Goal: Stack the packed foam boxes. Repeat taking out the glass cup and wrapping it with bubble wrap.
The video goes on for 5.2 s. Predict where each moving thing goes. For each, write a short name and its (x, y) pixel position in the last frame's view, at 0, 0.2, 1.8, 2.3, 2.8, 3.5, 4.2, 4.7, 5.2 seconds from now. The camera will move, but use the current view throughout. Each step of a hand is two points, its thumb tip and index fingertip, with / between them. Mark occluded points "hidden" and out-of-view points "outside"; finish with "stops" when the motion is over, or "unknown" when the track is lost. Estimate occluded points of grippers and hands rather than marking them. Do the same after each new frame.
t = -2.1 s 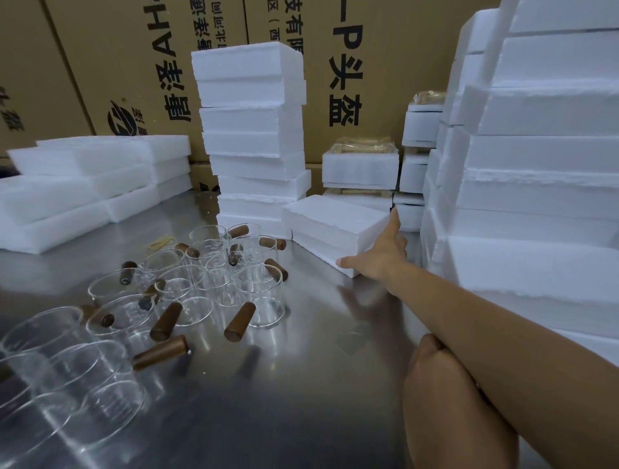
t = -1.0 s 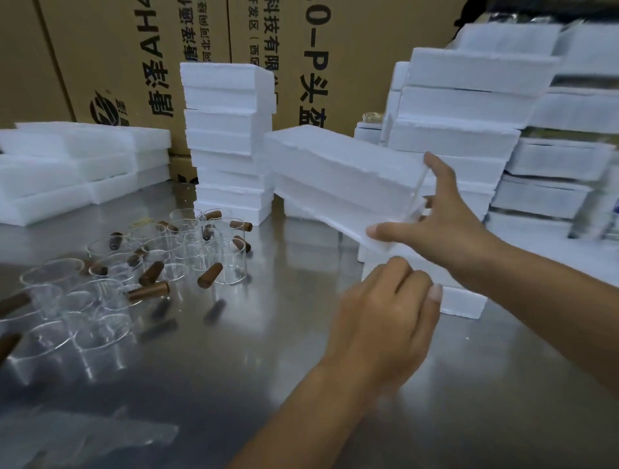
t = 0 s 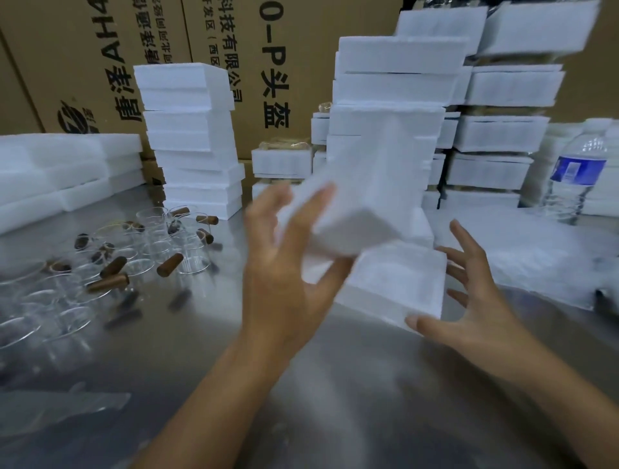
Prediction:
white foam box lid: (356, 198) (217, 200) (218, 295) stops
white foam box base: (392, 282) (367, 284) (382, 308) stops
glass cup with wooden handle: (192, 252) (192, 252) hidden (199, 253) (237, 187) (357, 238) (335, 248) (329, 244) (325, 243)
left hand: (352, 242)/(323, 182) (239, 205)/(199, 203) unknown
right hand: (406, 328)/(450, 219) (406, 335)/(444, 229) (153, 253)/(176, 265) (204, 235)/(206, 248) (279, 180)/(265, 202) (422, 237)/(399, 255) (500, 274)/(509, 267) (492, 268)/(504, 278) (488, 277)/(501, 278)

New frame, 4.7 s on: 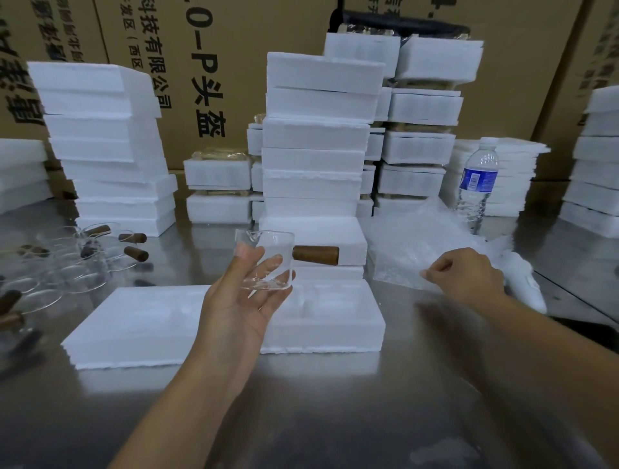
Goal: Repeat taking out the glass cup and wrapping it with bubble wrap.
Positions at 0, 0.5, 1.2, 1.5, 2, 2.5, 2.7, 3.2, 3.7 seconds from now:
glass cup with wooden handle: (266, 259) (261, 260) (239, 235) (209, 227) (287, 255) (322, 249) (368, 226) (380, 222) (361, 239)
bubble wrap sheet: (421, 244) (423, 254) (331, 223) (297, 292) (309, 304) (309, 304) (288, 276) (281, 283) (294, 278)
left hand: (243, 246)/(270, 246) (235, 247)/(265, 246) (197, 224)/(250, 216) (168, 220)/(223, 211) (297, 255)/(281, 225) (334, 293)/(284, 237) (306, 299)/(295, 277) (293, 296)/(295, 308) (284, 284)/(285, 284)
right hand: (419, 269)/(429, 277) (416, 278)/(427, 277) (346, 245)/(335, 246) (284, 342)/(285, 327) (333, 281)/(337, 245) (356, 265)/(347, 257) (388, 253)/(378, 247) (390, 247)/(379, 251) (384, 255)/(374, 259)

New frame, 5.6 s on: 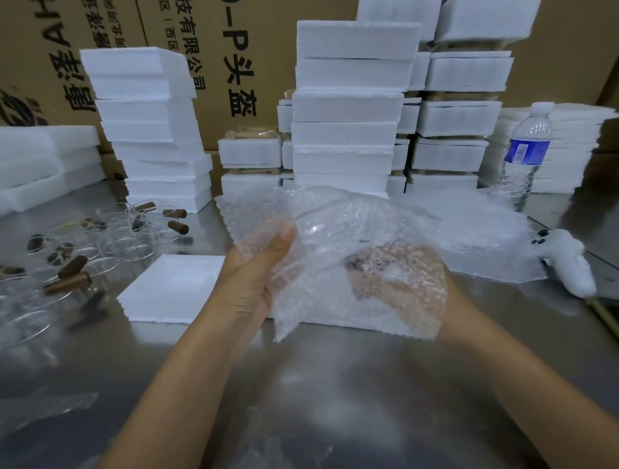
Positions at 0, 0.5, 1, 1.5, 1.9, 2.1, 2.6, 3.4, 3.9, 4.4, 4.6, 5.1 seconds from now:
glass cup with wooden handle: (317, 237) (307, 249) (280, 238) (306, 269) (290, 256) (290, 255) (319, 243) (323, 259) (335, 271) (343, 282) (342, 282) (343, 277)
bubble wrap sheet: (339, 256) (336, 258) (321, 223) (347, 216) (331, 204) (327, 204) (356, 195) (342, 204) (343, 230) (355, 247) (350, 256) (349, 262)
left hand: (302, 237)/(296, 218) (294, 233)/(322, 233) (265, 221)/(295, 219) (288, 227)/(325, 228) (285, 230)/(298, 217) (285, 225)/(305, 214) (336, 254)/(324, 218) (351, 270)/(325, 225) (370, 287)/(353, 238) (380, 297)/(359, 236) (382, 306)/(360, 252) (382, 312)/(354, 230)

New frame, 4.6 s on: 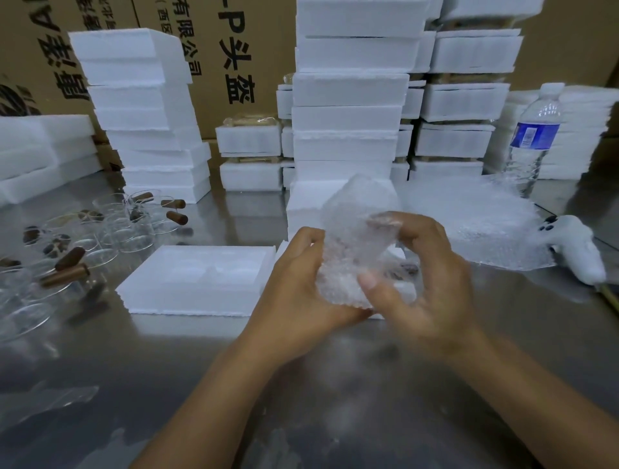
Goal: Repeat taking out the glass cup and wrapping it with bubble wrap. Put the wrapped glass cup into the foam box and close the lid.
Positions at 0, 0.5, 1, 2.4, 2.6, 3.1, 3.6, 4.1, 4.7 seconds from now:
white foam box lid: (196, 279) (196, 279) (196, 279) (196, 279) (196, 279) (176, 277) (190, 269) (241, 182) (343, 231)
white foam box base: (372, 305) (372, 305) (372, 305) (372, 305) (372, 305) (339, 289) (362, 286) (357, 286) (350, 299)
glass cup with wooden handle: (348, 271) (349, 266) (346, 269) (318, 249) (317, 252) (323, 255) (323, 255) (323, 255) hidden
bubble wrap sheet: (356, 244) (355, 250) (350, 258) (327, 245) (326, 250) (333, 253) (333, 253) (333, 253) hidden
left hand: (389, 295)/(366, 240) (388, 301)/(361, 216) (375, 296)/(356, 244) (335, 262)/(301, 208) (326, 261)/(301, 218) (258, 260)/(245, 239) (256, 262)/(248, 231) (184, 191)/(174, 158) (259, 224)/(265, 199)
right hand: (355, 264)/(366, 211) (361, 245)/(399, 195) (357, 249)/(350, 233) (367, 245)/(366, 241) (366, 250)/(372, 257) (379, 249)/(387, 233) (405, 255)/(412, 234) (396, 248)/(404, 236) (408, 211)/(395, 208)

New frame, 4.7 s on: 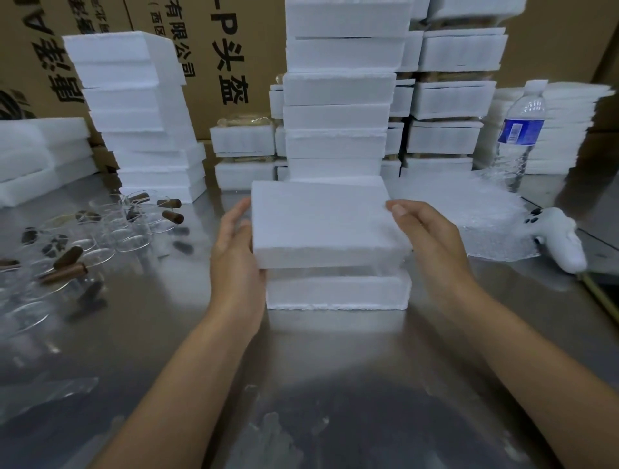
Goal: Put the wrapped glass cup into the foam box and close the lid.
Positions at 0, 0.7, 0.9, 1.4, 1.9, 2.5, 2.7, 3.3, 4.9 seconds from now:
white foam box lid: (329, 222) (340, 235) (340, 235) (341, 246) (342, 247) (343, 247) (343, 247) (344, 246) (348, 156)
white foam box base: (338, 289) (338, 289) (338, 289) (339, 295) (339, 293) (341, 294) (340, 293) (341, 295) (349, 196)
left hand: (252, 220)/(257, 196) (265, 207)/(278, 205) (263, 211)/(269, 189) (267, 233)/(288, 230) (278, 227)/(290, 236) (276, 225)/(286, 236) (273, 224)/(287, 232) (271, 224)/(283, 237) (240, 242)/(246, 234)
right hand: (394, 205)/(382, 202) (388, 219)/(394, 201) (387, 221)/(391, 201) (384, 225)/(392, 209) (393, 219)/(393, 216) (392, 223)/(385, 225) (393, 223)/(387, 226) (385, 226)/(376, 247) (401, 125)/(402, 147)

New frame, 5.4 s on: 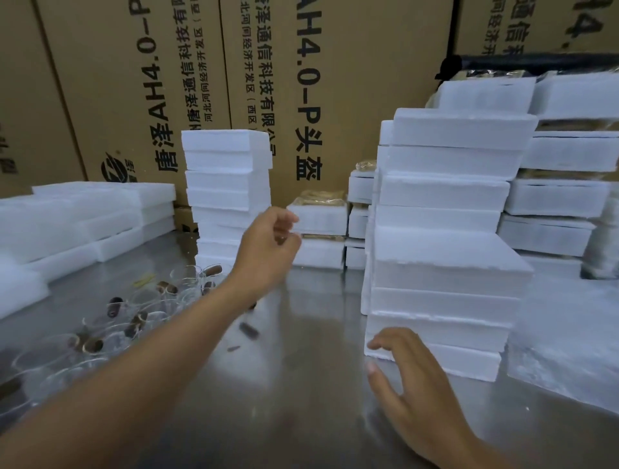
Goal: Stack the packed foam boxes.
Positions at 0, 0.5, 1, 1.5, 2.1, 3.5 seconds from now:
closed white foam box: (226, 151) hidden hidden hidden (310, 283) (467, 422)

